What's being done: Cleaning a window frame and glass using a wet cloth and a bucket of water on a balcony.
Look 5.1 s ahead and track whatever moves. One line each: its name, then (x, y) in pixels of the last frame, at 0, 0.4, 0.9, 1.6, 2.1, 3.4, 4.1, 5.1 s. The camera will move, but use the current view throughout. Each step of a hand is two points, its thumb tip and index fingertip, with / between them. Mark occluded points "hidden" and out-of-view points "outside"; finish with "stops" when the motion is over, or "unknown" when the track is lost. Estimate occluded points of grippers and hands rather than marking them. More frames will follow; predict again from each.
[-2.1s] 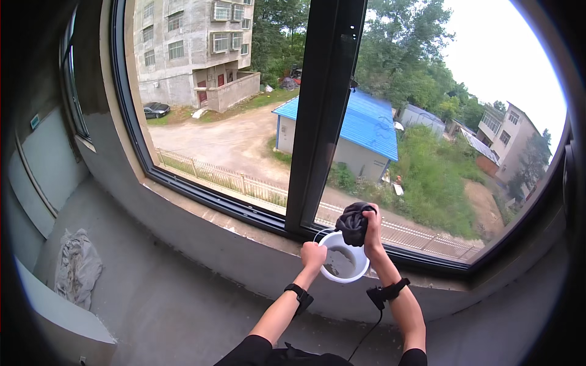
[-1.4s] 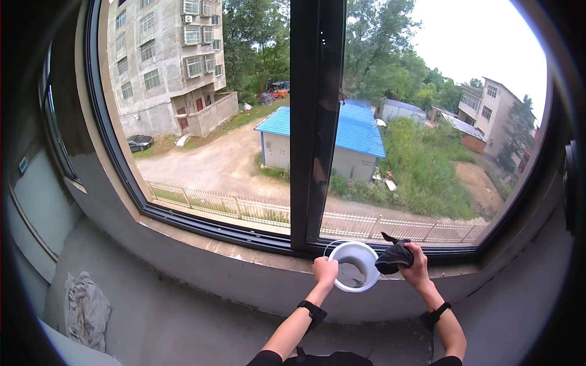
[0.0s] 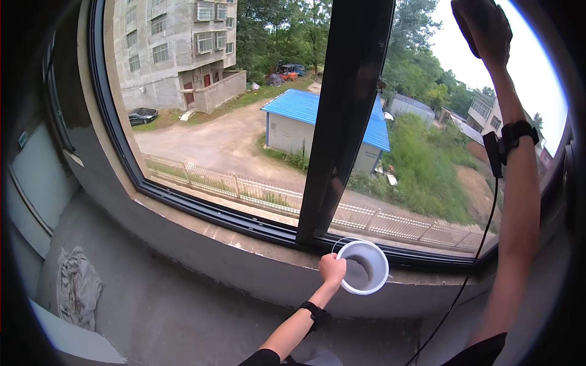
white plastic bucket: (362, 267) (359, 268) (359, 268) (352, 265) (356, 263) (339, 261) (320, 263) (352, 267)
dark cleaning cloth: (472, 23) hidden hidden (350, 98) (434, 59) (495, 33) (558, 138) (534, 77)
left hand: (338, 261)/(339, 264) (335, 263)/(335, 267) (337, 263)/(337, 266) (332, 261)/(334, 264) (333, 258)/(333, 261) (318, 256)/(319, 258) (306, 261)/(304, 260) (331, 262)/(327, 265)

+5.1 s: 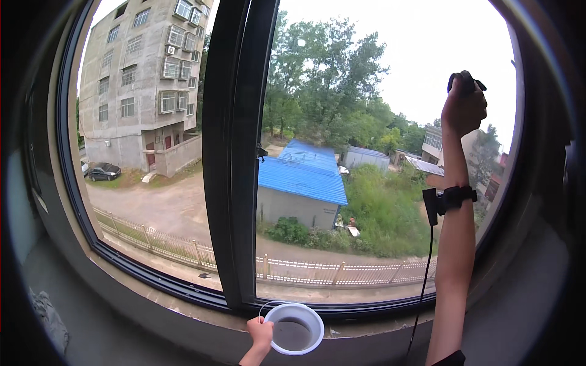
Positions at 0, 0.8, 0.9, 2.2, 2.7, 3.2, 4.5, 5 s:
white plastic bucket: (293, 328) (284, 327) (288, 328) (285, 326) (293, 326) (284, 325) (276, 322) (292, 324)
dark cleaning cloth: (464, 84) (291, 124) (316, 120) (484, 160) (357, 131) (260, 215) (480, 226) (338, 205)
left hand: (270, 325)/(265, 328) (263, 323)/(258, 326) (264, 324)/(259, 326) (260, 323)/(255, 325) (267, 321)/(264, 325) (263, 321)/(258, 324) (256, 319)/(255, 320) (266, 322)/(264, 325)
right hand: (455, 75)/(468, 84) (283, 153)/(279, 125) (309, 146)/(311, 116) (477, 153)/(480, 170) (330, 138)/(363, 122) (263, 232)/(252, 219) (479, 218)/(479, 216) (332, 222)/(340, 199)

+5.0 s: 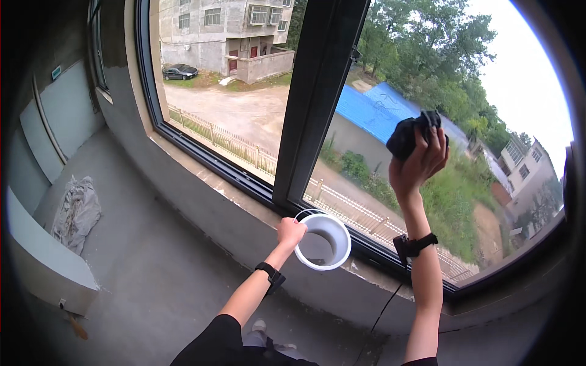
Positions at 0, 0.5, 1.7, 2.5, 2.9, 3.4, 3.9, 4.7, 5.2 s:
white plastic bucket: (322, 242) (317, 242) (302, 243) (318, 246) (313, 247) (285, 242) (275, 240) (261, 286) (237, 320)
dark cleaning cloth: (411, 134) (310, 160) (459, 278) (294, 172) (355, 214) (449, 278) (446, 291) (329, 212) (341, 230)
left hand: (300, 230)/(297, 232) (301, 230)/(298, 233) (289, 229)/(288, 226) (299, 233)/(296, 236) (295, 236)/(295, 237) (277, 229)/(277, 224) (268, 227)/(266, 221) (241, 290)/(241, 287) (220, 324)/(222, 324)
right hand: (401, 148)/(415, 128) (309, 177)/(302, 159) (460, 274)/(467, 279) (297, 192)/(286, 176) (356, 228)/(347, 218) (441, 277)/(452, 274) (446, 289)/(452, 295) (326, 224)/(318, 210) (341, 242)/(330, 235)

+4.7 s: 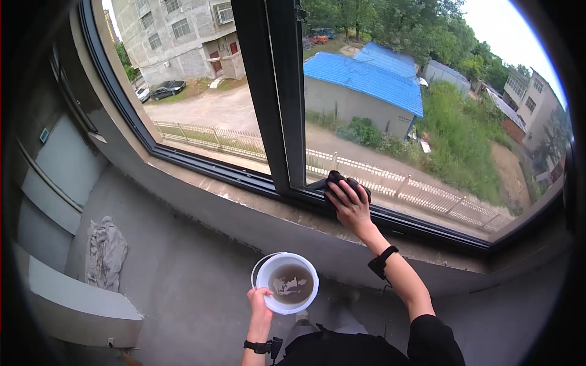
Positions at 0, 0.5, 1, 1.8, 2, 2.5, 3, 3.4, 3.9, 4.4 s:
white plastic bucket: (287, 283) (273, 319) (254, 289) (297, 284) (308, 282) (335, 276) (323, 275) (314, 273) (332, 282) (354, 302)
dark cleaning cloth: (341, 190) (358, 207) outside hidden hidden hidden (353, 37) (452, 25) (527, 232) (512, 241)
left hand: (268, 292)/(267, 288) (258, 327)/(259, 326) (258, 308)/(259, 307) (289, 284)/(290, 285) (304, 285)/(306, 285) (315, 291)/(317, 291) (293, 300)/(295, 300) (285, 300)/(286, 301) (304, 296)/(306, 298) (335, 315)/(334, 312)
right hand: (341, 204)/(328, 192) (361, 219)/(348, 215) unknown

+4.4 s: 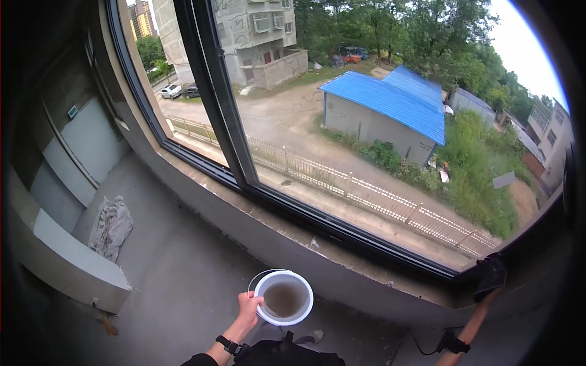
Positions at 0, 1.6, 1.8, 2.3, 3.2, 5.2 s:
white plastic bucket: (284, 297) (216, 304) (213, 306) (212, 312) (218, 312) (296, 232)
dark cleaning cloth: (488, 275) (365, 221) (347, 212) (292, 180) (276, 200) (506, 230)
black-framed sliding window sash: (398, 96) (236, 68) (217, 65) (176, 72) (182, 93) (182, 93)
left hand: (262, 303)/(262, 300) (210, 317)/(207, 317) (208, 319)/(205, 320) (208, 326)/(205, 327) (209, 324)/(207, 322) (278, 230)/(279, 221)
right hand: (497, 269)/(502, 256) (355, 207)/(357, 186) (336, 200)/(337, 179) (280, 168)/(280, 146) (280, 189)/(275, 182) (501, 217)/(523, 216)

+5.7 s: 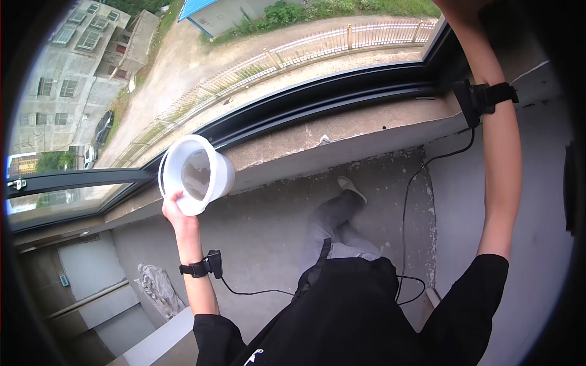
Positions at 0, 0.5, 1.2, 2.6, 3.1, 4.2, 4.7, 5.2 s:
dark cleaning cloth: outside outside outside outside (415, 54) (409, 63) stops

